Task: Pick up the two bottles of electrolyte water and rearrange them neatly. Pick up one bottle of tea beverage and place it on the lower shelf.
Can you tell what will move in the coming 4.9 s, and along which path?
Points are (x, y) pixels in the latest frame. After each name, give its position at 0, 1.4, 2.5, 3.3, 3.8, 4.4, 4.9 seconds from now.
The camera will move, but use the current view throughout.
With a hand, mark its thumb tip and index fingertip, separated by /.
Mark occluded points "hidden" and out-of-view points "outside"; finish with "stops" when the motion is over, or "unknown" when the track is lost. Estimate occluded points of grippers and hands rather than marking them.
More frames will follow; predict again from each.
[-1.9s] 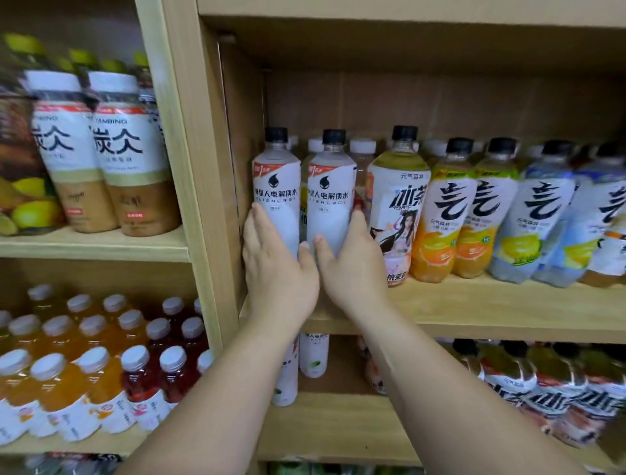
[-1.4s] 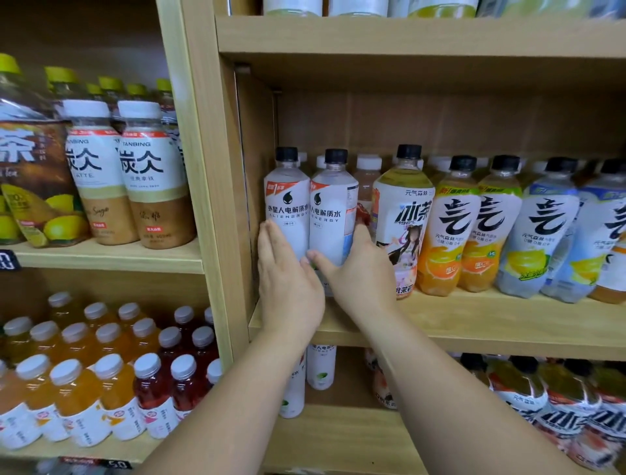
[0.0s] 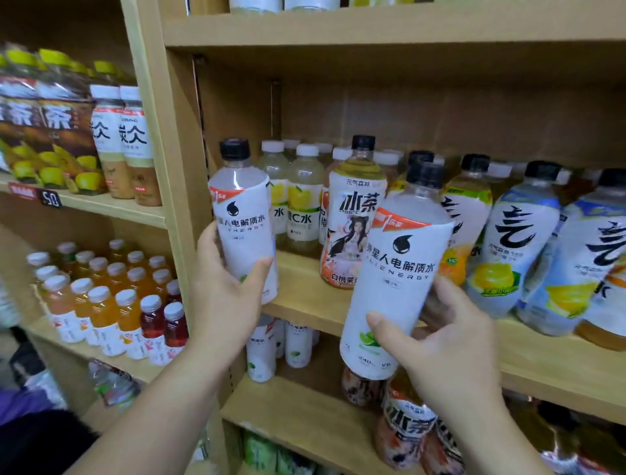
white electrolyte water bottle: (244, 225) (285, 354) stops
white electrolyte water bottle: (396, 274) (326, 381) (261, 369) (241, 367) stops
large peach jasmine iced tea bottle: (352, 215) (352, 215) (352, 215) (352, 215) (352, 215) (340, 220) (329, 299)
left hand: (265, 255)/(227, 218) (292, 391)/(269, 369) (201, 369)/(189, 337) (215, 365)/(209, 339) (336, 246)/(317, 205) (347, 256)/(326, 211) (338, 361)/(311, 282)
right hand: (371, 330)/(393, 289) (311, 414)/(329, 391) (251, 402)/(271, 379) (266, 358)/(276, 352) (367, 296)/(386, 299) (370, 303)/(387, 311) (359, 360)/(368, 308)

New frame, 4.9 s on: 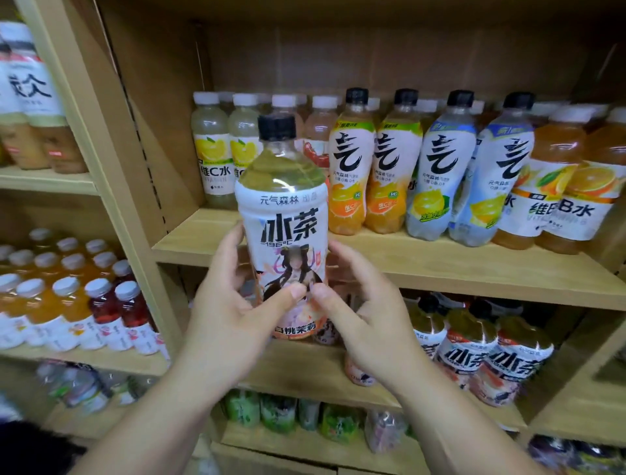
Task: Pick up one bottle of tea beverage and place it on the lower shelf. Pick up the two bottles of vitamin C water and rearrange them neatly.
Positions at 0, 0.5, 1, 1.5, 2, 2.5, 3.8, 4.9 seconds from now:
large peach jasmine iced tea bottle: (285, 230) (309, 364) (320, 336) (330, 336) (327, 330) (327, 340) stops
lemon vitamin C water bottle: hidden hidden hidden hidden hidden outside outside (113, 111)
lemon vitamin C water bottle: hidden hidden hidden hidden hidden outside outside (306, 94)
left hand: (301, 288)/(266, 221) (323, 402)/(302, 349) (325, 366)/(310, 331) (331, 361)/(315, 339) (320, 343)/(304, 310) (299, 268)/(278, 241) outside (151, 161)/(93, 83)
right hand: (319, 283)/(322, 239) (332, 386)/(329, 345) (364, 356)/(390, 323) (368, 349)/(393, 325) (362, 348)/(388, 320) (367, 271)/(379, 252) outside (273, 173)/(295, 99)

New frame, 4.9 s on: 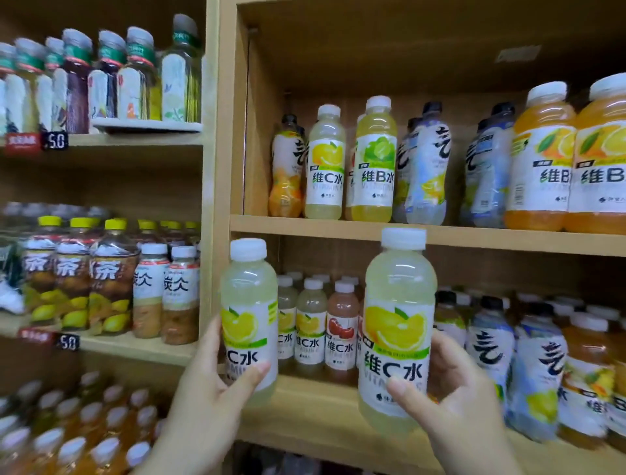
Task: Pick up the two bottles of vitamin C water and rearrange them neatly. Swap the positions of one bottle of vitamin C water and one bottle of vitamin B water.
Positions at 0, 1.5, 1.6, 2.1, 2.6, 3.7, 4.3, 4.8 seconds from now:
lemon vitamin C water bottle: (248, 321) (269, 343) (270, 342) (272, 334) stops
lemon vitamin C water bottle: (397, 331) (315, 347) (315, 346) (310, 338) (308, 336) (304, 340) stops
lemon vitamin C water bottle: (326, 163) (326, 163) (326, 163) (326, 163) (326, 163) (327, 168) (323, 160) (280, 146)
left hand: (271, 362)/(244, 305) (283, 422)/(269, 380) (285, 416)/(271, 377) (280, 407)/(272, 362) (280, 397)/(271, 360) (344, 180)/(325, 176) (333, 184)/(323, 181) (293, 197)/(283, 168)
right hand: (380, 395)/(393, 339) (310, 381)/(320, 359) (310, 380)/(319, 361) (306, 367)/(319, 357) (301, 365)/(317, 353) (378, 166)/(403, 173) (360, 182)/(370, 185) (362, 179)/(383, 187)

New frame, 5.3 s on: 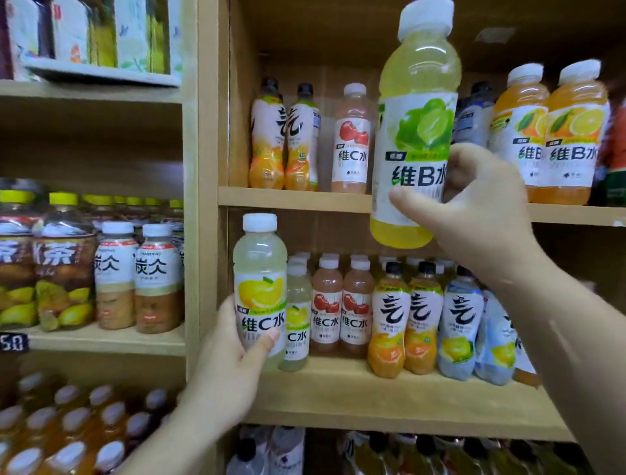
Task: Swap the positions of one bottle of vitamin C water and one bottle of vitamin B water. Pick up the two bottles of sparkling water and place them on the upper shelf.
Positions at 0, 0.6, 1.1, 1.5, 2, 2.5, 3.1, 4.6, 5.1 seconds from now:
lemon vitamin C water bottle: (260, 292) (260, 327) stops
lime vitamin B water bottle: (415, 127) (362, 328) (352, 335) (341, 328) stops
orange sparkling water bottle: (389, 320) (389, 320) (389, 320) (389, 320) (389, 320) (388, 316) (393, 318) (286, 101) (266, 122)
orange sparkling water bottle: (424, 318) (424, 318) (424, 318) (424, 318) (424, 318) (424, 318) (438, 330) (436, 95) (332, 125)
left hand: (273, 329)/(261, 298) (265, 362)/(246, 331) (267, 374)/(239, 339) (276, 368)/(253, 341) (413, 339)/(379, 296) (399, 340)/(372, 316) (413, 344)/(380, 330) (312, 123)/(284, 106) (287, 144)/(253, 128)
right hand: (392, 186)/(411, 169) (350, 371)/(367, 338) (339, 372)/(358, 340) (332, 361)/(349, 335) (438, 305)/(452, 292) (413, 291)/(432, 278) (423, 338)/(444, 295) (424, 101)/(475, 42) (319, 126)/(357, 90)

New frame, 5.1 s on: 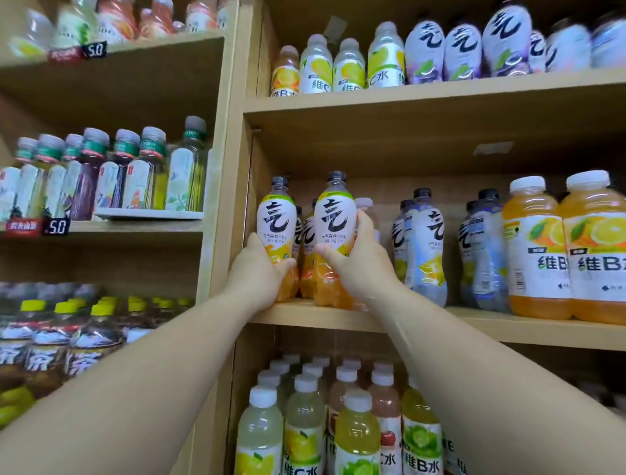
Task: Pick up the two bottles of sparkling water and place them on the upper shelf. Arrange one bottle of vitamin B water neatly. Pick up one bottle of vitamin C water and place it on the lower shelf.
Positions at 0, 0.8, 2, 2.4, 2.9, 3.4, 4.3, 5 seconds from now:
lime vitamin B water bottle: (358, 444) (358, 444) (358, 444) (358, 470) (418, 472) (433, 464) stops
orange sparkling water bottle: (335, 240) (315, 243) (312, 238) stops
cherry vitamin C water bottle: (367, 215) (367, 215) (367, 215) (367, 215) (367, 215) (367, 215) (363, 251) (383, 240)
left hand: (294, 257)/(266, 244) (282, 272)/(268, 258) (367, 444)/(338, 388) outside/(356, 452) outside outside/(424, 469) (356, 277)/(353, 275) (381, 254)/(371, 229)
right hand: (320, 243)/(357, 208) (303, 272)/(328, 268) (434, 407)/(437, 411) (376, 461)/(372, 441) (426, 464)/(433, 439) (440, 464)/(449, 432) (375, 268)/(376, 265) (392, 255)/(396, 246)

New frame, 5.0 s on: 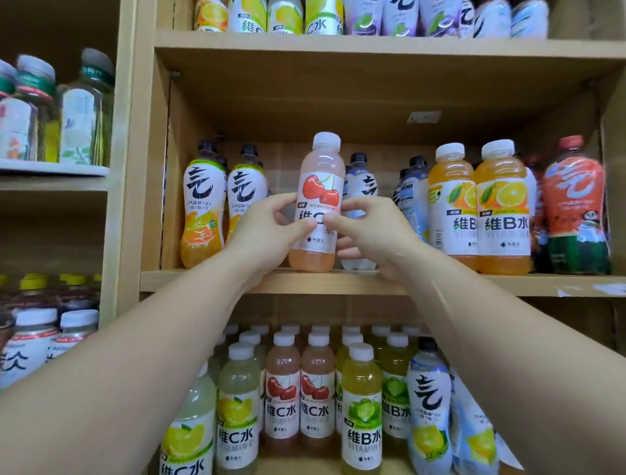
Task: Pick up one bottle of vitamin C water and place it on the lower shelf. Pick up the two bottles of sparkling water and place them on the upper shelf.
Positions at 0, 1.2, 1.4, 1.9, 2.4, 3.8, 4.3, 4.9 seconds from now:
cherry vitamin C water bottle: (318, 203) (293, 437) (289, 424) (279, 409) (277, 407) (284, 412) stops
pale blue citrus sparkling water bottle: (428, 406) (428, 406) (428, 406) (428, 406) (428, 406) (423, 404) (444, 377) (364, 183)
pale blue citrus sparkling water bottle: (476, 421) (476, 421) (476, 421) (476, 421) (476, 421) (500, 420) (545, 396) (487, 191)
left hand: (315, 217)/(306, 191) outside/(277, 415) (290, 462)/(274, 411) (273, 459)/(260, 421) (272, 461)/(261, 428) (444, 439)/(415, 415) (482, 428)/(431, 370) (391, 204)/(355, 196)
right hand: (325, 217)/(331, 209) outside/(302, 418) (295, 462)/(300, 404) (286, 446)/(287, 410) (302, 448)/(310, 413) (478, 425)/(501, 373) (514, 394)/(552, 331) (469, 159)/(507, 112)

